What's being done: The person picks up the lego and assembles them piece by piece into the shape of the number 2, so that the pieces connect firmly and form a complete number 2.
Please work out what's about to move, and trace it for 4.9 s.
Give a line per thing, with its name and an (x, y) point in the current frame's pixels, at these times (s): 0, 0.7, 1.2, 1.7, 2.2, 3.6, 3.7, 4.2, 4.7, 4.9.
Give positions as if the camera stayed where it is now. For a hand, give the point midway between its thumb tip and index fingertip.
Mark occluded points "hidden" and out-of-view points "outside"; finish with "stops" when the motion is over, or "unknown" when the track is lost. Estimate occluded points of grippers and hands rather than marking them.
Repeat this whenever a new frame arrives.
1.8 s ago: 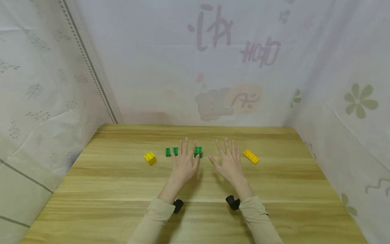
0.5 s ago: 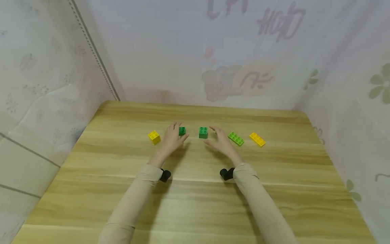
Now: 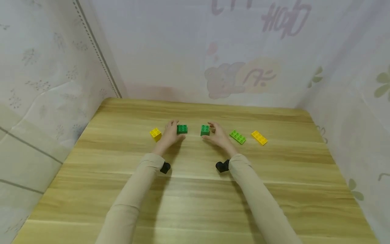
long dark green brick: (181, 129) (182, 130) (189, 130) (203, 132) (211, 134) (211, 136) stops
square dark green brick: (205, 130) (205, 131) (212, 128) (219, 125) (223, 123) (210, 125) (209, 126) (208, 128) stops
left hand: (176, 127) (175, 131) (182, 130) (196, 133) (203, 135) (201, 135) stops
right hand: (200, 129) (199, 131) (206, 129) (214, 127) (217, 124) (204, 126) (203, 127) (201, 129) stops

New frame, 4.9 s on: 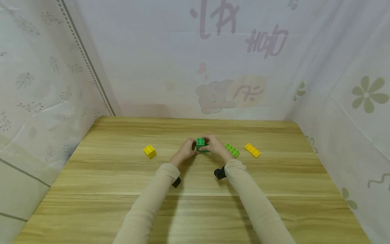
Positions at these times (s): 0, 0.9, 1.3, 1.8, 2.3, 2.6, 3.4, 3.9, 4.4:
lime green flat brick: (232, 150) (232, 150) (232, 150) (232, 150) (232, 150) (232, 150) (232, 148) (230, 149) (227, 143)
right hand: (194, 145) (194, 146) (194, 146) (197, 142) (212, 141) (218, 143) (227, 149) (226, 150) (223, 144)

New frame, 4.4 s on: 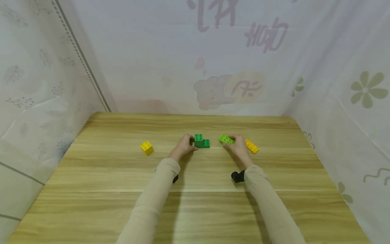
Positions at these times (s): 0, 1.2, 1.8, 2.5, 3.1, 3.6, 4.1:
lime green flat brick: (226, 140) (206, 129) (202, 132) (202, 135) stops
right hand: (221, 141) (201, 130) (197, 133) (196, 136) stops

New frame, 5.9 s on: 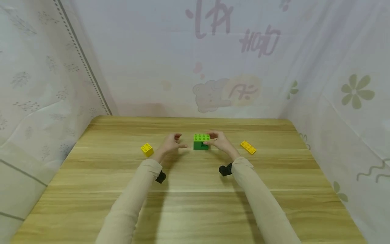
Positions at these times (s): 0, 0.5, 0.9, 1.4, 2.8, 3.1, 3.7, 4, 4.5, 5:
square yellow brick: (147, 150) (147, 150) (147, 150) (147, 149) (160, 135) (168, 130) (179, 128) (183, 127) (193, 127) (201, 127)
left hand: (180, 140) (160, 138) (142, 143) (143, 149) (154, 139) (162, 134) (174, 131) (178, 131) (188, 131) (195, 131)

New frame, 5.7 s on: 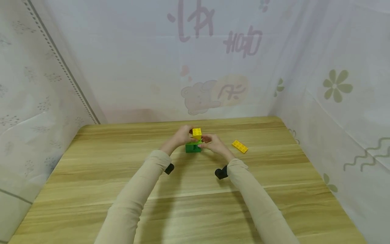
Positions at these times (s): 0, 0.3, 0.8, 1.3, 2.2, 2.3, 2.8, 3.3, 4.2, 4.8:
left hand: (192, 136) (193, 137) (193, 138) (193, 138) (193, 140) (193, 140) (193, 140) (193, 141) (185, 142) (185, 142)

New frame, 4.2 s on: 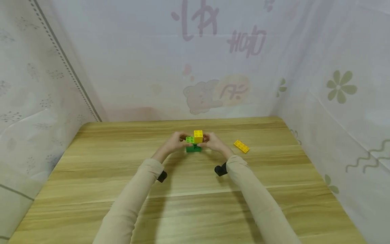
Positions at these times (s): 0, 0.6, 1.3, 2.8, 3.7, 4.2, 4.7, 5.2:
yellow flat brick: (241, 146) (241, 146) (241, 146) (241, 145) (241, 145) (232, 135) (219, 127) (208, 124)
right hand: (192, 141) (193, 140) (204, 139) (237, 144) (237, 146) (227, 136) (215, 127) (203, 125)

